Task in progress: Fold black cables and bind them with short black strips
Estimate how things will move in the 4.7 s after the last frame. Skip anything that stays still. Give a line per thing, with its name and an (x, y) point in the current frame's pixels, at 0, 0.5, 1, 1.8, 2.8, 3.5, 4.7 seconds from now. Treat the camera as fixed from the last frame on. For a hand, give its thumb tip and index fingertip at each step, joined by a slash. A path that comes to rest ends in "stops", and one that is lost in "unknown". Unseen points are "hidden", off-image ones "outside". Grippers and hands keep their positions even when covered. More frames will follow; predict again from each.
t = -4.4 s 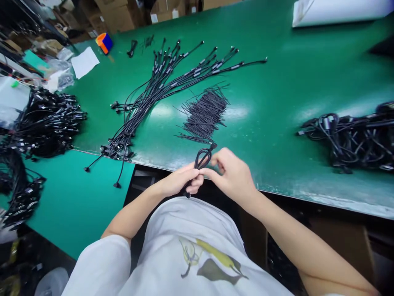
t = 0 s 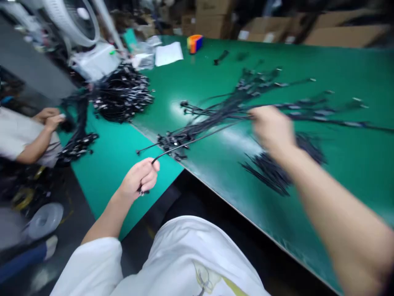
black cable: (200, 137) (221, 169) (242, 200) (274, 228) (297, 228) (314, 232) (294, 188)

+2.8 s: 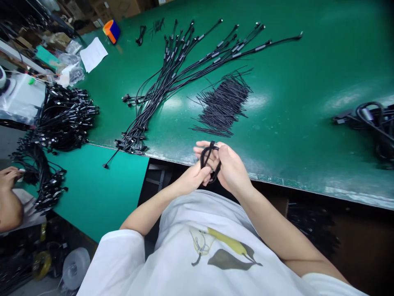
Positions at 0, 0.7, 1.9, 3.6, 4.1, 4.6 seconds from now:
black cable: (211, 162) (220, 161) (213, 139) (214, 169) (214, 153) (226, 148)
left hand: (212, 166)/(209, 174) (221, 154)/(226, 172) (215, 137)/(212, 152) (215, 164)/(220, 156) (215, 148)/(221, 143) (211, 158)/(224, 157)
right hand: (220, 143)/(208, 148) (227, 131)/(223, 140) (244, 109)/(248, 111) unknown

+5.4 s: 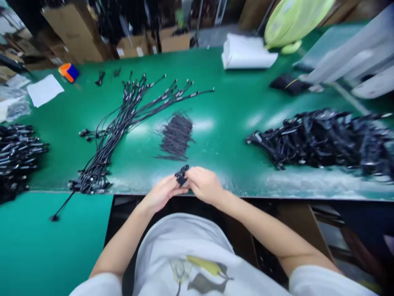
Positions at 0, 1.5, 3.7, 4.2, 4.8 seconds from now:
black cable: (182, 176) (299, 138) hidden hidden hidden
black cable: (67, 201) hidden (73, 190) (55, 169) (25, 240)
left hand: (181, 178)/(187, 179) (171, 169)/(174, 169) (66, 193)/(67, 187) outside unknown
right hand: (189, 178)/(191, 185) (285, 141)/(290, 131) unknown

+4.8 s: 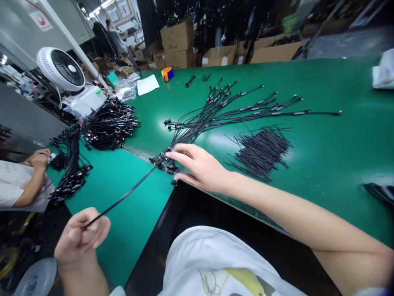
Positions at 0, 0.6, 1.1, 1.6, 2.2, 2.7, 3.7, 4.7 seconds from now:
black cable: (145, 178) (188, 110) (214, 197) (233, 174) (242, 177) (240, 188) (251, 210) (266, 205)
left hand: (71, 235)/(95, 232) (109, 204)/(114, 208) (166, 186)/(170, 179) (202, 173)/(213, 180) (207, 167)/(218, 173) (230, 177)/(230, 180) (260, 230)/(246, 219) (271, 207)/(264, 218)
right hand: (174, 179)/(168, 169) (249, 73)/(242, 75) (236, 187)/(236, 189) (298, 194)/(284, 184) (314, 202)/(301, 183) (281, 243)/(269, 243) (260, 193)/(249, 196) (268, 178)/(262, 189)

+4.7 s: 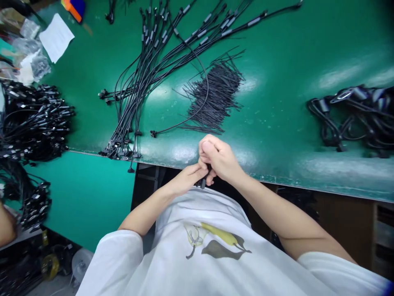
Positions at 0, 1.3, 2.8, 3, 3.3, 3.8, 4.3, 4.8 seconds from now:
black cable: (206, 169) (210, 150) (207, 155) (204, 160) (212, 169) (195, 158) (202, 145) (207, 144)
short black strip: hidden (203, 153) hidden hidden hidden hidden (208, 148) (211, 146)
left hand: (210, 169)/(210, 176) (207, 154)/(215, 152) unknown
right hand: (200, 142)/(201, 152) (214, 163)/(213, 165) (211, 150)/(214, 157) (205, 165)/(208, 170) (212, 161)/(216, 167) (213, 164)/(206, 163) (209, 159)/(214, 150) (219, 155)/(216, 142)

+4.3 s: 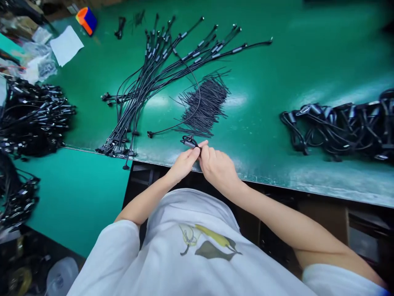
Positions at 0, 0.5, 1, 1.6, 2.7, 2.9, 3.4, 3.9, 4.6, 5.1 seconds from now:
black cable: (193, 145) (198, 144) (197, 144) (208, 147) hidden hidden hidden hidden hidden hidden
black cable: (199, 100) (199, 100) (199, 100) (199, 100) (191, 93) (190, 94) (157, 83) (150, 135) (159, 137) (185, 169)
short black strip: (198, 147) (202, 146) (201, 144) (209, 147) hidden hidden hidden hidden hidden hidden
left hand: (201, 148)/(210, 148) (192, 141)/(192, 136) (193, 145)/(187, 142) (199, 151)/(200, 138) (148, 139)/(149, 137) (157, 134)/(158, 132) (112, 139)/(120, 144) (113, 149)/(123, 144) (122, 145)/(135, 140) (183, 175)/(185, 175)
right hand: (199, 157)/(203, 150) (208, 155)/(206, 143) (216, 152)/(201, 141) (224, 153)/(206, 142) (216, 124)/(212, 116) (170, 127)/(166, 122) outside/(199, 10) (199, 122)/(186, 120) (231, 145)/(224, 135) (191, 174)/(194, 168)

